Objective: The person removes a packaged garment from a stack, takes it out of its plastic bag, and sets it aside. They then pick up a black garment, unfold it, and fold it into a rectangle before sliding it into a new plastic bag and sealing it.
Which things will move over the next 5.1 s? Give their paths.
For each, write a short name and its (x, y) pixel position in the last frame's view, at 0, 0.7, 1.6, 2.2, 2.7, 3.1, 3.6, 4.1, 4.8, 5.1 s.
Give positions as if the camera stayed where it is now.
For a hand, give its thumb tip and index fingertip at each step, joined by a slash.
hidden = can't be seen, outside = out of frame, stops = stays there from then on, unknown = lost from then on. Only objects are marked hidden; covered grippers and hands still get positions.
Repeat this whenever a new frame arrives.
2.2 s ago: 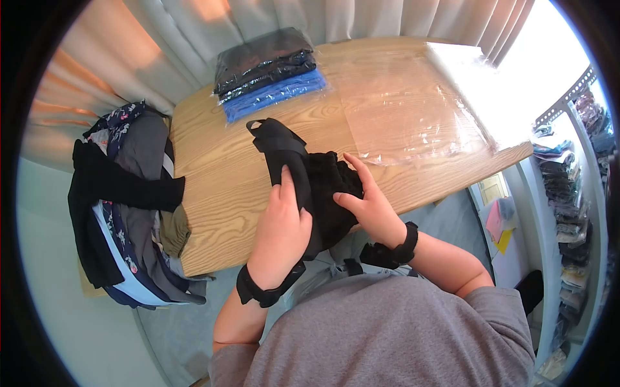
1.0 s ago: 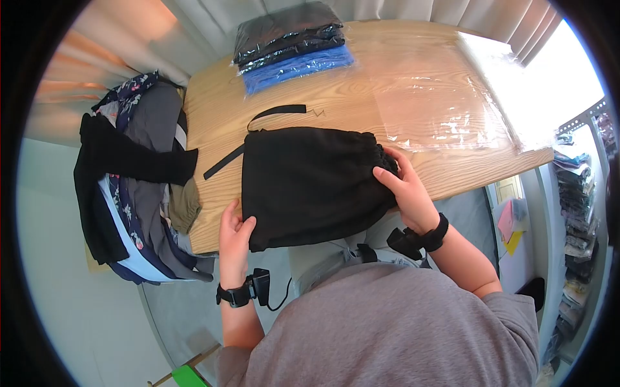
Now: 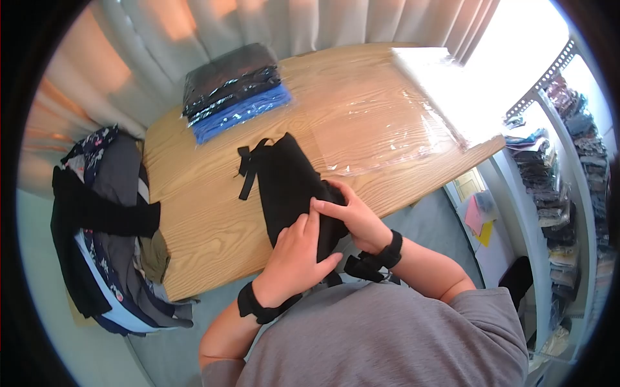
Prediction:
black garment with straps: (295, 193) (496, 186) (421, 199) (424, 187) (418, 142) (423, 120) (388, 125) (358, 145) (365, 149) (360, 151)
clear plastic bag: (373, 121) (373, 121) (385, 124) (374, 116) (378, 94) (406, 87) (361, 107) (345, 130) (347, 140) (344, 141)
left hand: (337, 256)/(313, 201) (370, 186)/(365, 166) (352, 158)/(369, 139) (352, 172)/(375, 126) (416, 181)/(437, 145) (429, 191)/(461, 169) (383, 201)/(419, 175) (373, 206)/(390, 178) (296, 162)/(285, 147) (279, 114)/(296, 135)
right hand: (318, 201)/(323, 183) (503, 221)/(522, 190) (443, 217)/(446, 175) (443, 201)/(446, 162) (439, 164)/(444, 140) (441, 150)/(448, 125) (395, 133)/(405, 112) (396, 151)/(403, 127) (335, 200)/(337, 155) (339, 191)/(326, 163)

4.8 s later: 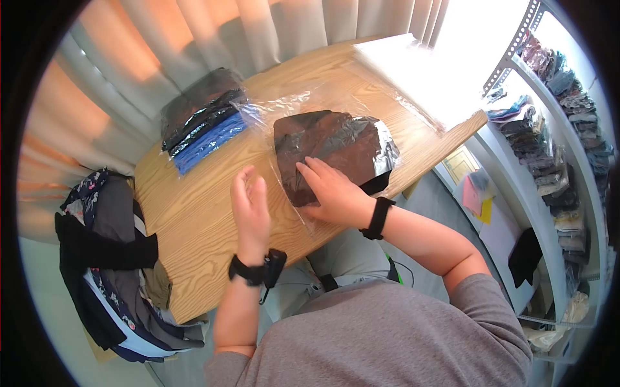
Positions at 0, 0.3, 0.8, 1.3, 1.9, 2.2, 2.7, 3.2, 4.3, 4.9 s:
black garment with straps: (329, 155) (329, 156) (323, 158) (329, 167) (319, 163) (321, 163) (324, 181) (322, 181) (264, 117) (303, 128)
clear plastic bag: (318, 147) (316, 148) (311, 148) (314, 154) (306, 151) (309, 151) (316, 162) (313, 165) (252, 81) (313, 153)
left hand: (261, 181)/(252, 167) (244, 136)/(268, 152) (257, 126)/(282, 130) (248, 136)/(268, 143) (354, 227)/(354, 208) (355, 227)/(353, 207) (303, 226)/(284, 218) (292, 222)/(285, 225) (108, 69)/(87, 102) (227, 204)/(213, 224)
right hand: (308, 209)/(303, 166) (315, 199)/(297, 174) (346, 202)/(307, 197) (365, 211)/(332, 214) (338, 162)/(335, 127) (336, 168)/(335, 134) (391, 170)/(396, 166) (383, 181)/(379, 184) outside (425, 133)/(431, 150)

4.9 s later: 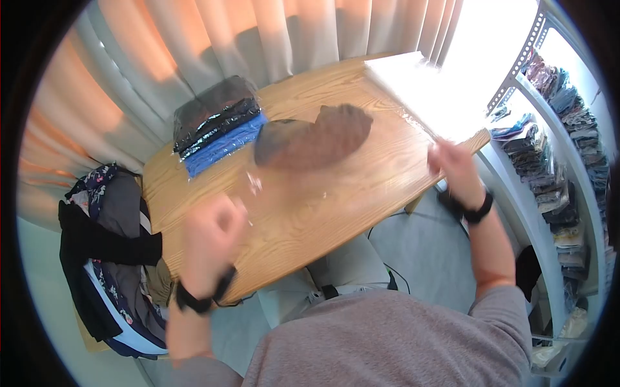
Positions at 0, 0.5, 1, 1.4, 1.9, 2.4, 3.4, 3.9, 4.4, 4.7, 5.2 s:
black garment with straps: (315, 140) (315, 168) (315, 168) (315, 168) (312, 171) (312, 170) (303, 162) (302, 166) (293, 168) stops
clear plastic bag: (325, 164) (327, 192) (327, 192) (330, 197) (328, 186) (327, 181) (320, 184) (318, 183) (312, 195) (313, 198) (310, 207)
left hand: (241, 207)/(225, 225) (283, 206)/(279, 198) (313, 255)/(336, 229) (331, 249)/(336, 234) (366, 243)/(371, 225) (371, 238)/(379, 218) (332, 230)/(323, 213) (324, 234)/(308, 206) (252, 228)/(244, 213) (266, 223)/(266, 238) (245, 254)/(241, 228)
right hand: (428, 150)/(433, 167) (384, 172)/(371, 160) (368, 260)/(357, 256) (334, 227)/(328, 197) (324, 152)/(333, 125) (323, 157)/(337, 128) (327, 188)/(333, 152) (328, 164)/(351, 132) (365, 293)/(346, 284) (386, 171)/(386, 182) (391, 203)/(386, 182)

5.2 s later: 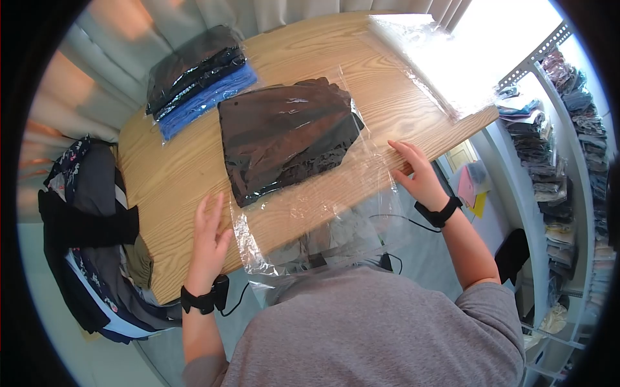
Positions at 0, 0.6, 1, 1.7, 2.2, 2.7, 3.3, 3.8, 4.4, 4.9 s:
black garment with straps: (286, 135) (272, 111) (267, 125) (241, 100) (294, 161) (299, 157) (304, 161) (308, 160) (308, 150) (308, 153)
clear plastic bag: (300, 172) (276, 132) (260, 86) (245, 74) (295, 158) (299, 157) (302, 161) (307, 160) (307, 153) (308, 154)
left hand: (226, 228)/(220, 198) (157, 140)/(173, 119) (117, 79)/(139, 84) (121, 79)/(142, 83) (224, 197)/(237, 206) (225, 190)/(237, 207) (239, 185)/(243, 209) (297, 199)/(307, 159) (304, 193)/(311, 157) (302, 194)/(311, 158)
right hand: (394, 173)/(390, 148) (388, 77)/(371, 70) (394, 10)/(376, 27) (374, 5)/(355, 26) (382, 159)/(374, 175) (393, 157)/(383, 170) (337, 189)/(331, 160) (341, 178)/(341, 145) (345, 170)/(346, 141) (347, 171)/(347, 140)

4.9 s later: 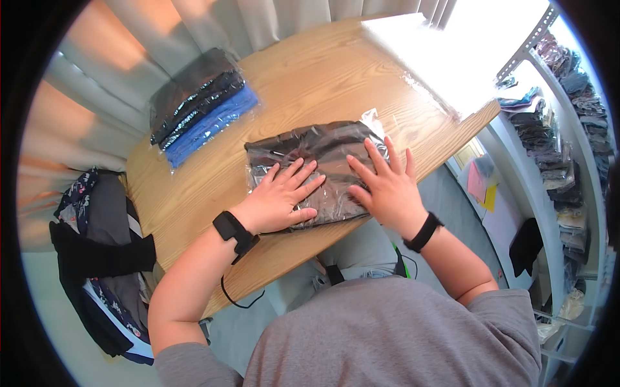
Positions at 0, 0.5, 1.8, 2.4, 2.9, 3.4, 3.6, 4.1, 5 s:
black garment with straps: (316, 174) (315, 175) (320, 173) (282, 171) (274, 159) (287, 185) stops
clear plastic bag: (316, 174) (315, 175) (322, 173) (285, 170) (274, 159) (289, 185) stops
left hand: (314, 215)/(320, 178) (296, 215)/(304, 177) (269, 230)/(277, 203) (200, 166)/(206, 157) (219, 199)/(219, 185) (243, 224)/(238, 207) stops
right hand: (355, 189)/(353, 158) (350, 195)/(342, 165) (395, 219)/(384, 178) (364, 178)/(349, 131) (347, 167)/(342, 146) (346, 179)/(344, 168) (348, 177)/(348, 168) (331, 110)/(335, 119) (333, 111)/(337, 120)

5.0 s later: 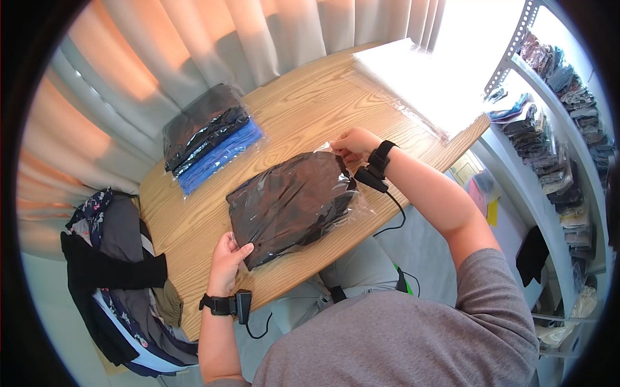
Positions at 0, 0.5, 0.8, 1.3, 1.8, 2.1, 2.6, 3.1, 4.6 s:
black garment with straps: (290, 206) (287, 207) (290, 206) (285, 210) (177, 121) (194, 112) stops
clear plastic bag: (293, 206) (289, 207) (291, 206) (286, 210) (179, 120) (195, 112) stops
black long-sleeved top: (89, 273) (89, 273) (89, 273) (89, 273) (89, 273) (89, 273) (89, 273) (89, 273) (94, 308)
left hand: (251, 244)/(243, 232) (252, 242)/(244, 232) (248, 239)/(244, 236) (256, 265)/(230, 237) (137, 183)/(122, 159) (164, 151)/(161, 147) (182, 125)/(171, 119) (189, 128)/(181, 124) (107, 275)/(105, 272)
right hand: (329, 142)/(333, 149) (340, 189)/(341, 192) (344, 189)/(345, 193) (345, 197)/(346, 199) (238, 96)/(236, 100) (238, 103)/(241, 102) (192, 111)/(191, 99) (198, 116)/(199, 107) (304, 201)/(297, 207)

